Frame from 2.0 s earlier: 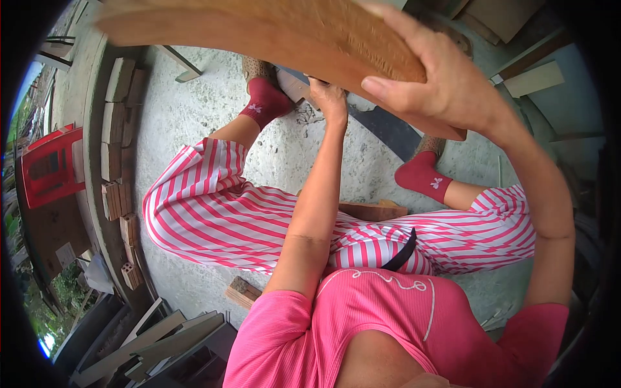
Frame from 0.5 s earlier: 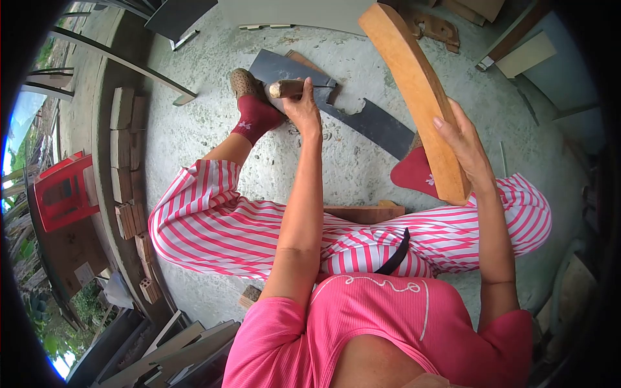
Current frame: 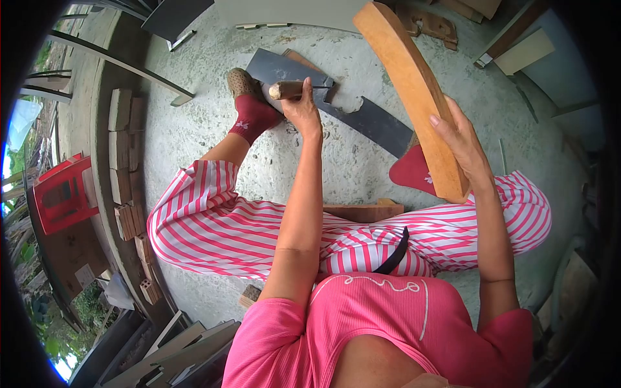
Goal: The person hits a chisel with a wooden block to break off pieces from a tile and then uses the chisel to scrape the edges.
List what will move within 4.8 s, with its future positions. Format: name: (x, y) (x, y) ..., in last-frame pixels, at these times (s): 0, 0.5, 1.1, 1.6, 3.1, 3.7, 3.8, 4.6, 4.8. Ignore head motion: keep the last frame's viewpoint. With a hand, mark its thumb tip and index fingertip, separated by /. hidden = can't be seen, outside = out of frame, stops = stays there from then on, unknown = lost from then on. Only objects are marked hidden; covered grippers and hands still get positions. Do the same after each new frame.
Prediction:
wooden block: (417, 92) (289, 42) (254, 57) (397, 69) (414, 94) (427, 96) (428, 96) (415, 100) (408, 99)
chisel with wooden handle: (297, 90) (305, 85) (307, 86) (293, 110) (309, 76) (302, 83) (305, 82) (309, 56) (309, 54)
left hand: (309, 79)/(299, 84) (316, 76)/(304, 77) (316, 77)/(302, 77) (287, 104)/(288, 107) (321, 76)/(311, 65) (315, 79)/(305, 72) (317, 78)/(307, 71) (314, 53)/(308, 52) (315, 53)/(310, 53)
right hand: (434, 116)/(432, 98) (315, 94)/outside (210, 100)/outside (413, 89)/(412, 67) (427, 118)/(432, 100) (437, 115)/(441, 97) (438, 115)/(439, 96) (424, 119)/(430, 103) (417, 118)/(423, 104)

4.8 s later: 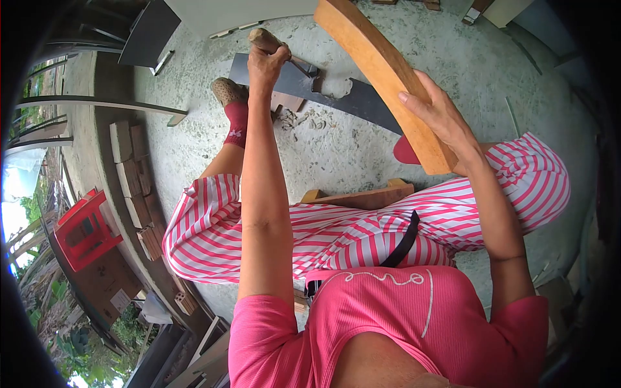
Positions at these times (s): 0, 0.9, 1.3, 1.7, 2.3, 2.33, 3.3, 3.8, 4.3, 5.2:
wooden block: (388, 76) (327, 24) (344, 39) (400, 87) (403, 83) (404, 83) (326, 44) (277, 65) (396, 84) (384, 96)
chisel with wooden handle: (279, 50) (286, 46) (279, 50) (259, 72) (268, 71) (268, 70) (272, 68) (281, 73) (266, 67) (271, 70)
left hand: (285, 47)/(280, 48) (293, 43)/(287, 44) (284, 47)/(277, 47) (264, 61)/(254, 64) (278, 61)/(268, 67) (277, 61)/(268, 67) (283, 61)/(275, 62) (287, 62)/(275, 58) (274, 58)/(269, 56) (281, 61)/(272, 61)
right hand: (401, 96)/(408, 76) outside (334, 22)/(339, 34) (411, 84)/(404, 93) (416, 84)/(408, 84) (416, 84)/(409, 84) (339, 59)/(347, 34) (276, 75)/(297, 54) (408, 92)/(403, 87) (398, 107)/(405, 94)

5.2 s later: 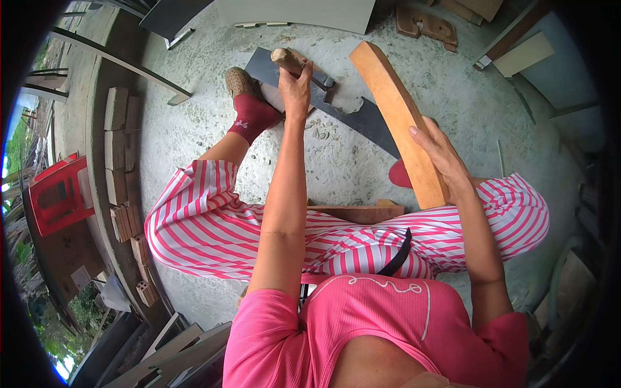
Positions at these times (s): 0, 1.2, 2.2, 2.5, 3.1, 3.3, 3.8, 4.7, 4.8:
wooden block: (401, 118) (335, 72) (432, 111) (440, 110) (429, 104) (394, 135) (408, 15) (379, 62) (404, 57)
chisel with wooden handle: (298, 70) (311, 72) (298, 69) (295, 69) (298, 69) (304, 69) (307, 62) (296, 58) (300, 57)
left hand: (311, 64)/(301, 62) (324, 65)/(308, 59) (312, 63)/(303, 63) (309, 64)/(299, 62) (313, 63)/(298, 62) (316, 62)/(297, 60) (321, 61)/(304, 61) (308, 52)/(299, 55) (313, 53)/(303, 55)
right hand: (414, 129)/(417, 120) (347, 56)/(350, 79) (452, 126)/(426, 126) (461, 139)/(423, 130) (455, 152)/(412, 141) (416, 149)/(410, 123) outside (390, 77)/(383, 43) (419, 68)/(414, 38)

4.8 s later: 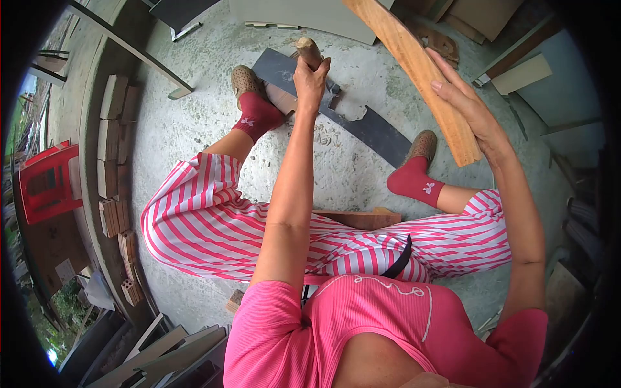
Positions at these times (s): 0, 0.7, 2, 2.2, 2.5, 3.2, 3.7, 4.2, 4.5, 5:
wooden block: (422, 70) (508, 40) (400, 37) (340, 52) (397, 83) (434, 124) (427, 128) (437, 101) (360, 105) (421, 121)
chisel with wooden handle: (314, 60) (321, 56) (321, 60) (325, 67) (302, 67) (325, 69) (326, 78) (330, 83) (315, 82) (292, 82)
left hand: (328, 58)/(316, 59) (335, 58)/(322, 57) (335, 62)/(324, 60) (337, 64)/(324, 61) (315, 62)/(306, 66) (341, 68)/(332, 60) (339, 79)/(332, 69) (343, 85)/(335, 74) (337, 85)/(330, 76) (293, 73)/(287, 75)
right hand: (438, 81)/(431, 53) outside (366, 11)/outside (353, 65)/(344, 32) (414, 104)/(410, 70) (449, 132)/(439, 119) (440, 136)/(434, 123) (453, 133)/(452, 88) (381, 150)/(378, 105) (427, 140)/(433, 116)

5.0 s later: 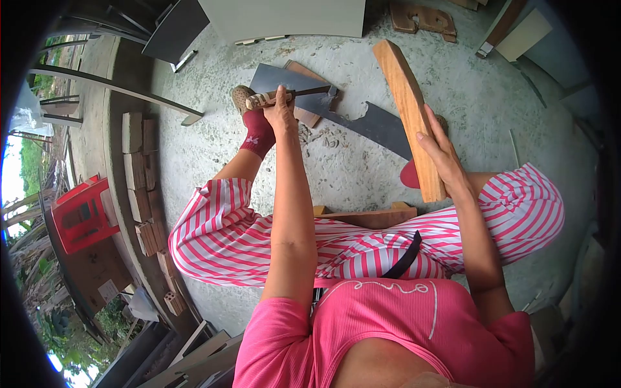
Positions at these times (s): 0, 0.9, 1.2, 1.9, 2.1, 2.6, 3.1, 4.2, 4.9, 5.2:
wooden block: (411, 114) (394, 119) (390, 121) (401, 127) (401, 126) (399, 127) (386, 129) stops
chisel with wooden handle: (284, 96) (282, 91) (284, 80) (338, 80) (336, 81) (340, 80) (142, 59) (334, 69) (332, 81) (310, 123)
left hand: (282, 87)/(278, 89) (273, 83)/(269, 87) (291, 71)/(275, 75) (345, 86)/(333, 80) (343, 89)/(332, 82) (344, 89)/(336, 79) (152, 67)/(151, 57) (339, 78)/(330, 74) (337, 88)/(324, 84) (315, 106)/(311, 110)
right hand: (418, 135)/(426, 105) (401, 135)/(408, 110) (396, 137)/(402, 111) (400, 147)/(411, 118) (398, 149)/(410, 119) (398, 152)/(410, 121) (549, 294)/(550, 297) (373, 146)/(393, 146) stops

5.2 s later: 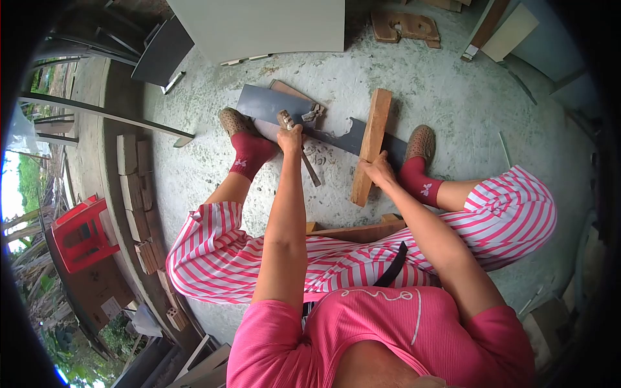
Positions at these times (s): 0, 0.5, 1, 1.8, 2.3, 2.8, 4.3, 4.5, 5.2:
wooden block: (372, 145) (371, 144) (371, 144) (370, 144) (370, 144) (371, 144) (394, 96) (399, 94) (308, 39)
chisel with wooden handle: (296, 142) (304, 133) (305, 123) (283, 99) (284, 110) (294, 100) (285, 92) (285, 93) (296, 86)
left hand: (300, 125)/(297, 129) (311, 115)/(306, 121) (310, 98)/(302, 101) (286, 83)/(275, 85) (295, 98)/(287, 99) (304, 87)/(289, 88) (295, 82)/(278, 83) (296, 82)/(278, 83) (310, 80)/(289, 77)
right hand: (360, 162)/(380, 156) (361, 161)/(381, 154) (360, 160)/(380, 154) (360, 160)/(381, 152) (360, 160)/(381, 151) (359, 160)/(380, 152) (403, 129)/(407, 79) (405, 123)/(411, 77) (327, 74)/(312, 25)

